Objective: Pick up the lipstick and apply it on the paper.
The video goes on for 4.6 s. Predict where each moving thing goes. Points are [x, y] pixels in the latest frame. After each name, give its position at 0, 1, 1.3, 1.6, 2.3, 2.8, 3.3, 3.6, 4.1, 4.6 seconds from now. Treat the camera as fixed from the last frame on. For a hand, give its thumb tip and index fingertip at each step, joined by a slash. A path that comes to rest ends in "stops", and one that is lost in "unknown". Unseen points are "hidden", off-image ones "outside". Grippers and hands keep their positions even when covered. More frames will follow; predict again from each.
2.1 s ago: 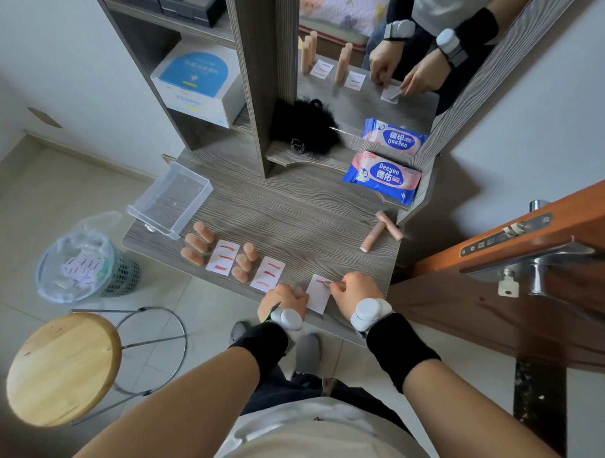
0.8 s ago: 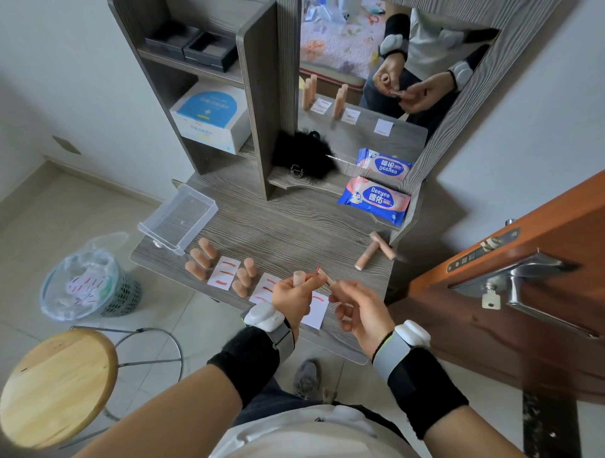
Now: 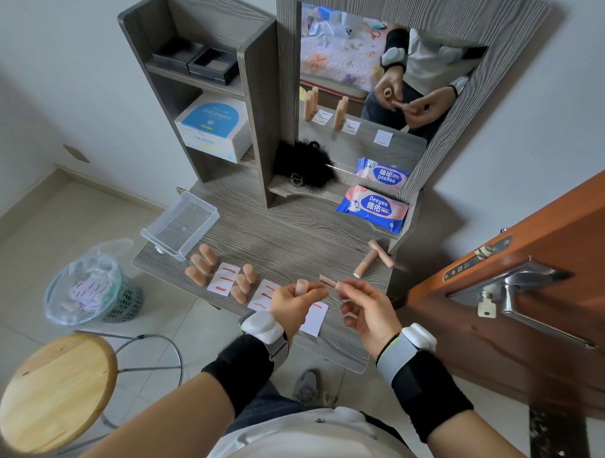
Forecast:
pink lipstick tube: [331, 282] [323, 295] [314, 285] [288, 273] [293, 285] [296, 291] stops
pink lipstick tube: [365, 263] [365, 263] [365, 263] [369, 257] [358, 266] [346, 269] [327, 295] [326, 303] [338, 293] [332, 299]
left hand: [325, 292]/[325, 293] [329, 297]/[324, 297] [324, 284]/[320, 285] [290, 281]/[289, 278] [291, 294]/[293, 293] [303, 296]/[300, 277] [333, 299]/[322, 289] [332, 310]/[314, 303] [309, 305]/[307, 302] [332, 291]/[325, 299]
right hand: [340, 288]/[339, 286] [333, 282]/[336, 297] [322, 271]/[321, 289] [358, 264]/[364, 267] [353, 267]/[360, 280] [344, 267]/[350, 287] [323, 293]/[327, 308] [321, 307]/[329, 322] [340, 306]/[341, 299] [330, 302]/[336, 305]

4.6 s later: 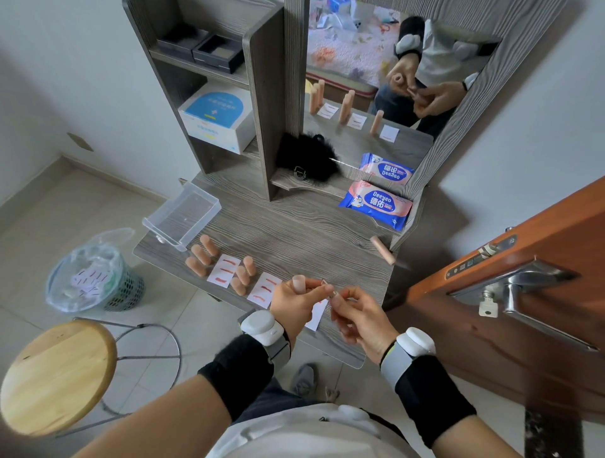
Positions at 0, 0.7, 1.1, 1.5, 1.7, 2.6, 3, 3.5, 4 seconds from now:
pink lipstick tube: [332, 294] [332, 295] [331, 297] [324, 300] [324, 307] [319, 308] [326, 311] [333, 290] [332, 290]
left hand: [332, 286]/[325, 294] [330, 287]/[322, 294] [329, 292]/[323, 295] [296, 309]/[295, 315] [296, 314]/[286, 323] [297, 312]/[293, 319] [298, 312]/[291, 321] [310, 304]/[307, 311] [330, 279]/[327, 283]
right hand: [330, 297]/[335, 301] [331, 297]/[332, 303] [333, 296]/[331, 307] [327, 306]/[333, 310] [325, 311]/[331, 313] [325, 307]/[328, 312] [330, 308]/[335, 314] [337, 298]/[340, 303] [336, 279]/[317, 293]

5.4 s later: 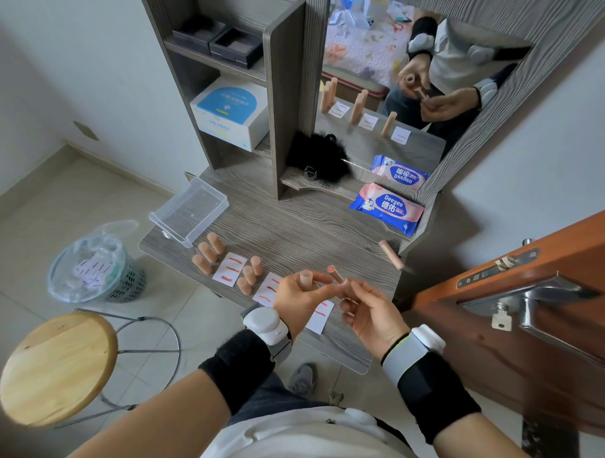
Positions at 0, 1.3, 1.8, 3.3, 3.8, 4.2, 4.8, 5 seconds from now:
pink lipstick tube: [341, 282] [330, 297] [305, 295] [300, 300] stops
pink lipstick tube: [390, 254] [390, 254] [391, 252] [342, 284] [318, 292] [295, 294] [285, 289] [282, 293]
left hand: [341, 284]/[331, 283] [342, 297]/[334, 300] [309, 295]/[299, 296] [322, 295]/[300, 270] [327, 298]/[314, 287] [307, 309]/[292, 287] [294, 289]/[291, 295] [293, 293]/[287, 299]
right hand: [347, 284]/[340, 285] [338, 288]/[331, 298] [386, 261]/[404, 261] [353, 292]/[353, 299] [313, 292]/[314, 304] [296, 297]/[296, 310] [296, 290]/[281, 307] [295, 293]/[285, 317]

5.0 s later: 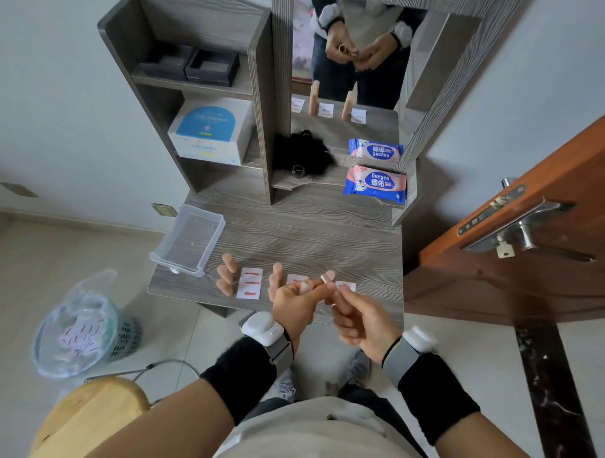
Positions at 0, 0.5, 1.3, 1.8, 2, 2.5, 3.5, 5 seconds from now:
pink lipstick tube: [333, 286] [338, 293] [356, 300] [359, 301] [356, 298] [351, 297] [377, 291] [335, 298]
white paper with lipstick marks: [346, 287] [346, 287] [346, 287] [344, 296] [344, 297] [343, 295] [342, 300] [342, 300]
left hand: [335, 284]/[332, 291] [337, 288]/[335, 295] [330, 309]/[321, 318] [335, 307]/[328, 322] [332, 306]/[325, 316] [332, 306]/[326, 317] [346, 308]/[337, 319] [327, 274]/[318, 294]
right hand: [337, 283]/[335, 308] [338, 299]/[343, 308] [359, 304]/[363, 321] [354, 303]/[368, 318] [350, 302]/[366, 314] [344, 302]/[361, 315] [380, 295]/[372, 310] [337, 287]/[324, 297]

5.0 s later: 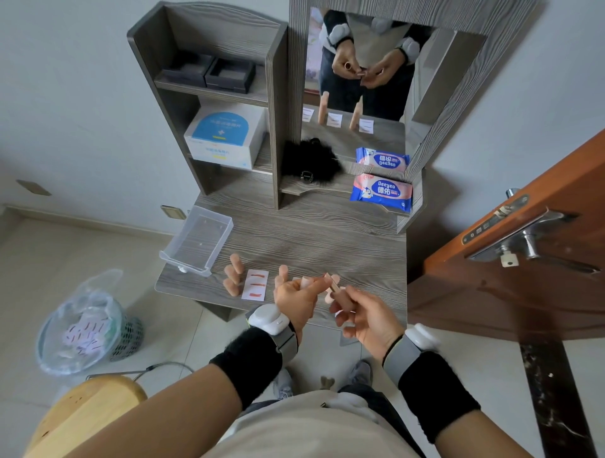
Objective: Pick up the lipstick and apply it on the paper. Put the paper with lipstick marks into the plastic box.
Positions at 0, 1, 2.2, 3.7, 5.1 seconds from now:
pink lipstick tube: [340, 297] [338, 285] [327, 319] [327, 304] [327, 306]
white paper with lipstick marks: [302, 288] [302, 288] [302, 288] [302, 288] [300, 301]
left hand: [333, 275]/[324, 294] [325, 293]/[325, 301] [338, 319]/[333, 322] [326, 309]/[319, 311] [294, 313]/[297, 325]
right hand: [342, 289]/[329, 298] [346, 283]/[337, 288] [337, 321]/[333, 326] [353, 317]/[355, 329] [355, 326]/[352, 337]

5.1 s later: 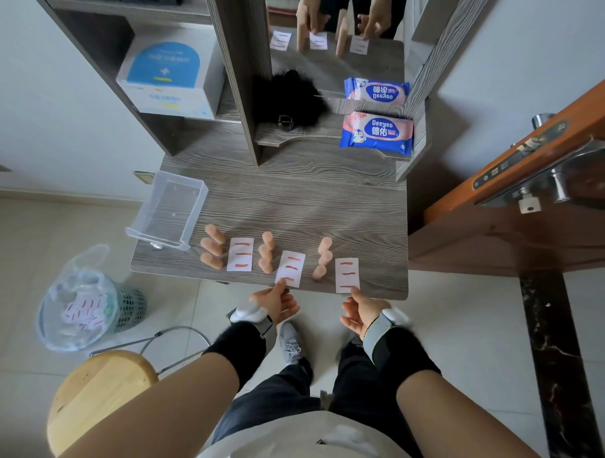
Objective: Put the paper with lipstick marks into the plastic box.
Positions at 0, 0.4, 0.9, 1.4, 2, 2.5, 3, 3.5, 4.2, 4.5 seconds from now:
white paper with lipstick marks: [347, 275] [354, 287] [348, 306] [313, 309] [292, 299] [297, 299] [289, 312] [269, 308] [255, 290] [230, 277]
white paper with lipstick marks: [290, 268] [291, 280] [306, 303] [294, 310] [282, 297] [287, 298] [280, 312] [264, 304] [254, 289] [231, 276]
white paper with lipstick marks: [240, 254] [240, 254] [240, 254] [240, 254] [240, 254] [241, 255] [241, 290] [252, 302] [250, 290] [229, 276]
left hand: [286, 280]/[290, 293] [285, 294]/[285, 299] [309, 326]/[310, 325] [296, 333]/[295, 330] [277, 311]/[272, 311] [238, 261]/[238, 285] [233, 302]/[226, 302] [245, 314]/[237, 317] [236, 303]/[233, 297] [213, 284]/[223, 286]
right hand: [352, 289]/[349, 301] [359, 303]/[358, 307] [356, 325]/[354, 318] [319, 330]/[321, 325] [290, 318]/[288, 319] [295, 317]/[294, 317] [287, 330]/[286, 330] [263, 327]/[263, 324] [259, 284]/[248, 278] [237, 268]/[256, 239]

